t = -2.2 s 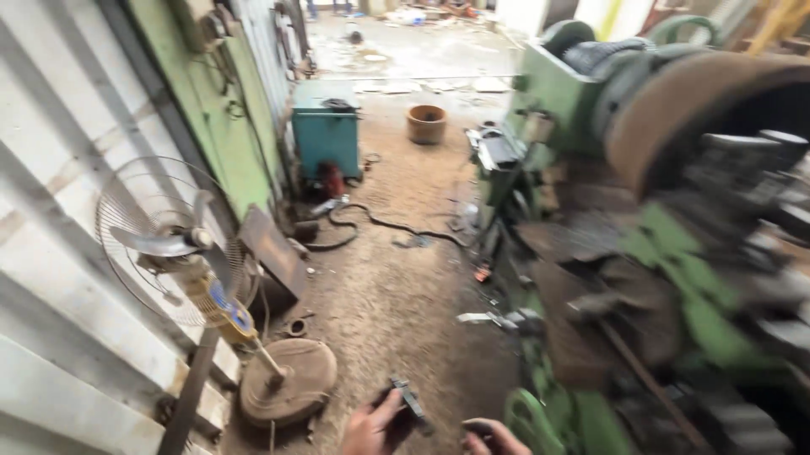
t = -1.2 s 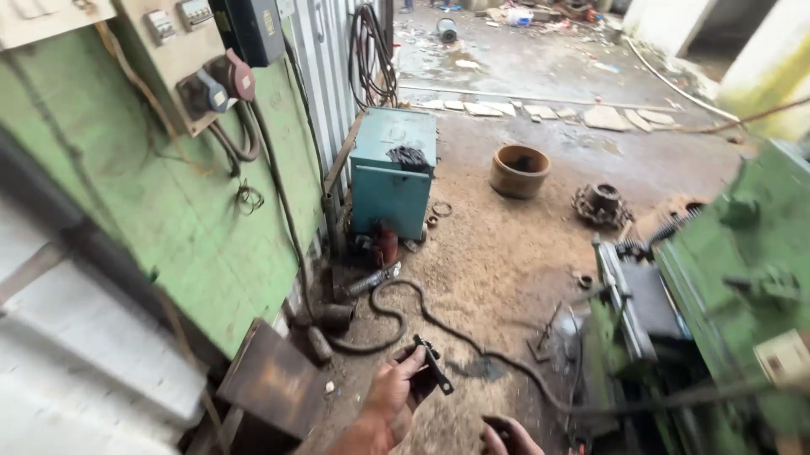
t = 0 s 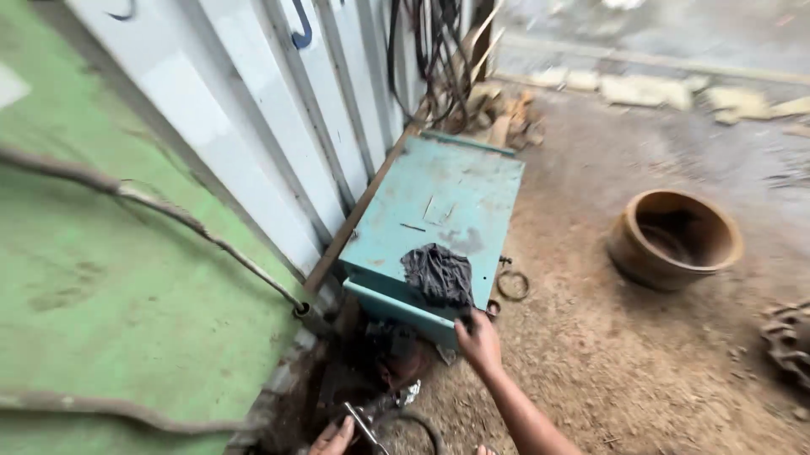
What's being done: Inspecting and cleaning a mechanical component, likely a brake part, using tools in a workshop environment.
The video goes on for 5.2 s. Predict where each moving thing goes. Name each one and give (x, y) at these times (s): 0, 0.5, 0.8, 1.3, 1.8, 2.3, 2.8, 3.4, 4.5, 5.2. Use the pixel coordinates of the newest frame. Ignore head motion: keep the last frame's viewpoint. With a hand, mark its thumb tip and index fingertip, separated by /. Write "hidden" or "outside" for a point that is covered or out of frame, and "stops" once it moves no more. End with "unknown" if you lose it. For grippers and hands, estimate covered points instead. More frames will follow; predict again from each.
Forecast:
small dark metal part with lever: outside (363, 429) (394, 375) (487, 300) hidden hidden hidden hidden hidden hidden
dark greasy rag: (438, 274) (432, 277) (512, 266) (529, 306) (523, 300) (520, 292) (534, 280) (552, 289) (543, 308) (533, 307)
right hand: (455, 322)/(460, 315) (455, 302)/(463, 295) (542, 262)/(513, 264) (504, 317)/(501, 287) (513, 293)/(503, 297) (504, 295)/(499, 273) (513, 290)/(502, 280) (537, 288)/(524, 283) (541, 282)/(530, 293) (540, 292)/(530, 284)

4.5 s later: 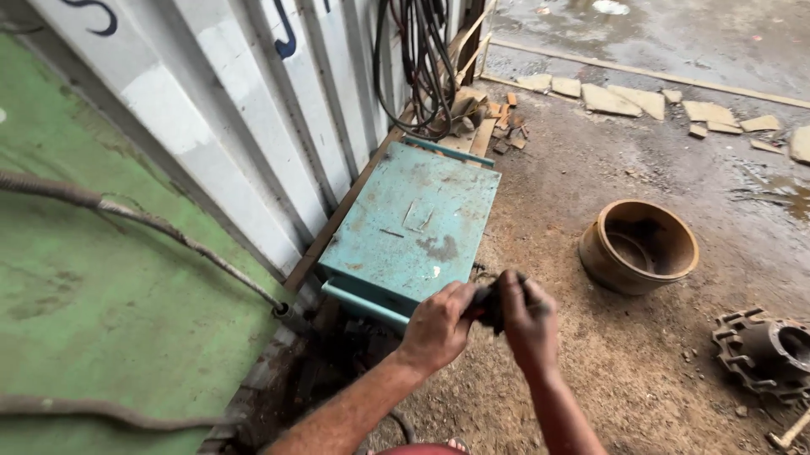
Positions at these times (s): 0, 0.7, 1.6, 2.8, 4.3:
small dark metal part with lever: hidden hidden (464, 322) (468, 308) (448, 305)
dark greasy rag: (492, 303) (478, 304) (476, 311) (472, 300) (459, 338)
left hand: (473, 306)/(481, 286) (464, 289)/(488, 294) (474, 323)/(483, 316) (475, 314)/(465, 315) (452, 303)/(461, 303)
right hand: (507, 279)/(498, 289) (505, 289)/(496, 281) (496, 291)/(483, 303) (486, 309)/(469, 301) (455, 324)/(453, 329)

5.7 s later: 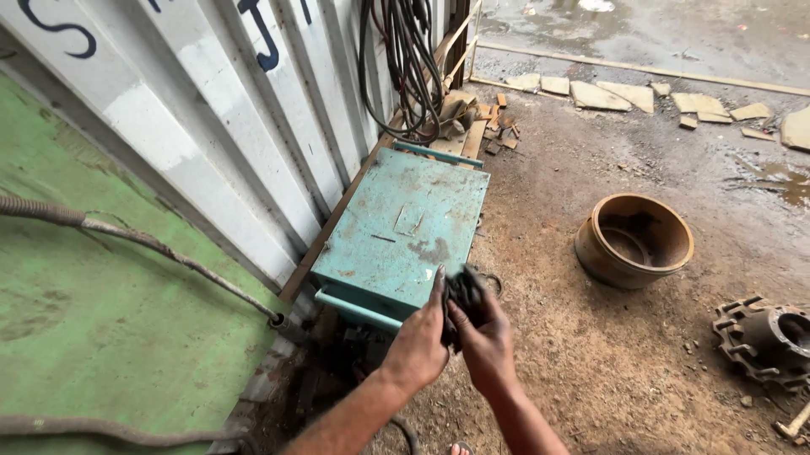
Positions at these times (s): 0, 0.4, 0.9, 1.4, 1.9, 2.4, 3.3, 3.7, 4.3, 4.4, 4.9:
small dark metal part with lever: hidden hidden hidden hidden hidden (459, 297) (459, 301) (444, 319) (442, 308) stops
dark greasy rag: (461, 301) (472, 298) (463, 299) (456, 304) (466, 300) (492, 291) (501, 296) (467, 322) (462, 303) (462, 305) (481, 312)
left hand: (439, 326)/(436, 265) (451, 314)/(431, 260) (451, 322)/(436, 260) (442, 325)/(442, 263) (462, 309)/(463, 280) (457, 296)/(458, 267) (454, 306)/(472, 310) (455, 320)/(463, 314) (455, 317)/(451, 306) (456, 320)/(451, 308) (440, 314)/(453, 309)
right hand: (465, 300)/(466, 274) (493, 273)/(477, 264) (475, 282)/(460, 285) (467, 286)/(452, 284) (490, 273)/(462, 281) (519, 259)/(492, 261) (502, 277)/(481, 266) (467, 297)/(470, 294) (454, 299)/(452, 305) (459, 298)/(455, 308) (515, 285)/(486, 277)

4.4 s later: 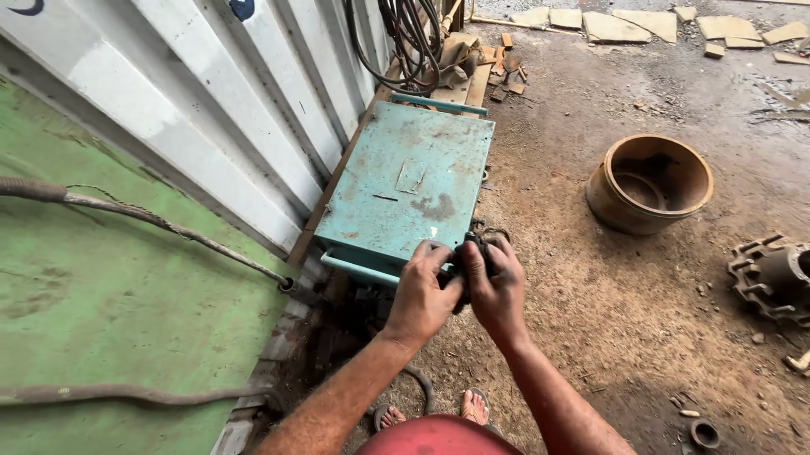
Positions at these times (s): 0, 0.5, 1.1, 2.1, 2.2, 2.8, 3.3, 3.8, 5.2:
small dark metal part with lever: (452, 265) (451, 263) (467, 274) (445, 258) (446, 262) (468, 291) (465, 294) (463, 296) (448, 255)
dark greasy rag: (471, 259) (491, 265) (487, 295) (475, 290) (487, 289) (482, 303) (486, 293) (495, 293) (485, 292)
left hand: (465, 275)/(460, 263) (448, 269)/(462, 263) (453, 290)/(459, 255) (441, 268)/(448, 254) (441, 271)/(453, 263) (458, 309)/(479, 265) (473, 289)/(468, 297) (467, 302)/(472, 288) (455, 250)/(464, 253)
right hand: (467, 251)/(464, 262) (528, 235)/(495, 228) (485, 253)/(479, 252) (483, 279)/(474, 277) (499, 278)/(489, 272) (471, 294)/(464, 286) (483, 279)/(473, 285) (502, 268)/(489, 265) (510, 259)/(478, 263)

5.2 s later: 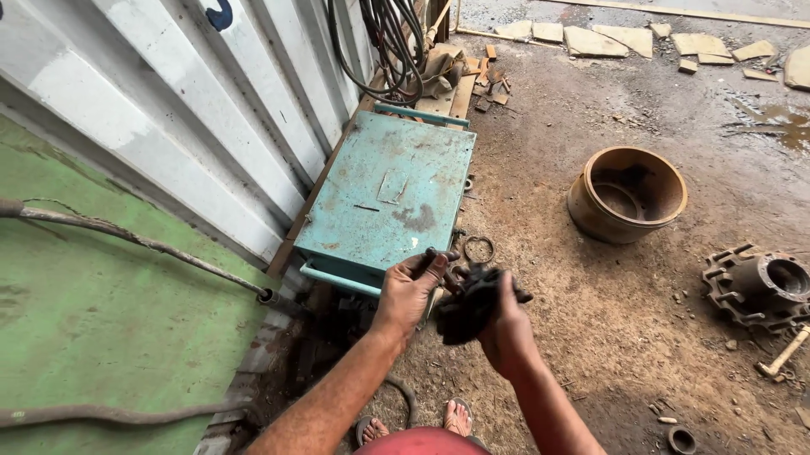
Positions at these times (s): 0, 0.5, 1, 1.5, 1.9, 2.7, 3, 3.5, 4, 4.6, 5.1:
small dark metal part with lever: (437, 268) (437, 279) (445, 283) (441, 289) (441, 290) (439, 292) (441, 288) (425, 295) (406, 300) (406, 304) (448, 311)
dark greasy rag: (473, 305) (462, 339) (457, 325) (465, 261) (458, 293) (464, 285) (457, 283) (456, 291) (447, 273) (397, 241) (397, 241)
left hand: (444, 262)/(453, 266) (450, 273)/(457, 287) (450, 277)/(462, 285) (437, 300)/(446, 299) (442, 299)/(439, 305) (425, 292)/(441, 304) (438, 295)/(448, 301) (425, 303)/(419, 294) (406, 290)/(418, 294) (400, 298)/(414, 292) (458, 326)/(459, 318)
right hand: (498, 272)/(466, 275) (462, 293)/(453, 291) (459, 298)/(448, 304) (468, 277)/(461, 251) (459, 279)/(451, 270) (468, 274)/(448, 265) (467, 270)/(430, 262) (436, 293)/(432, 294) (437, 256)/(439, 257) (444, 330)/(441, 330) (491, 365)/(484, 360)

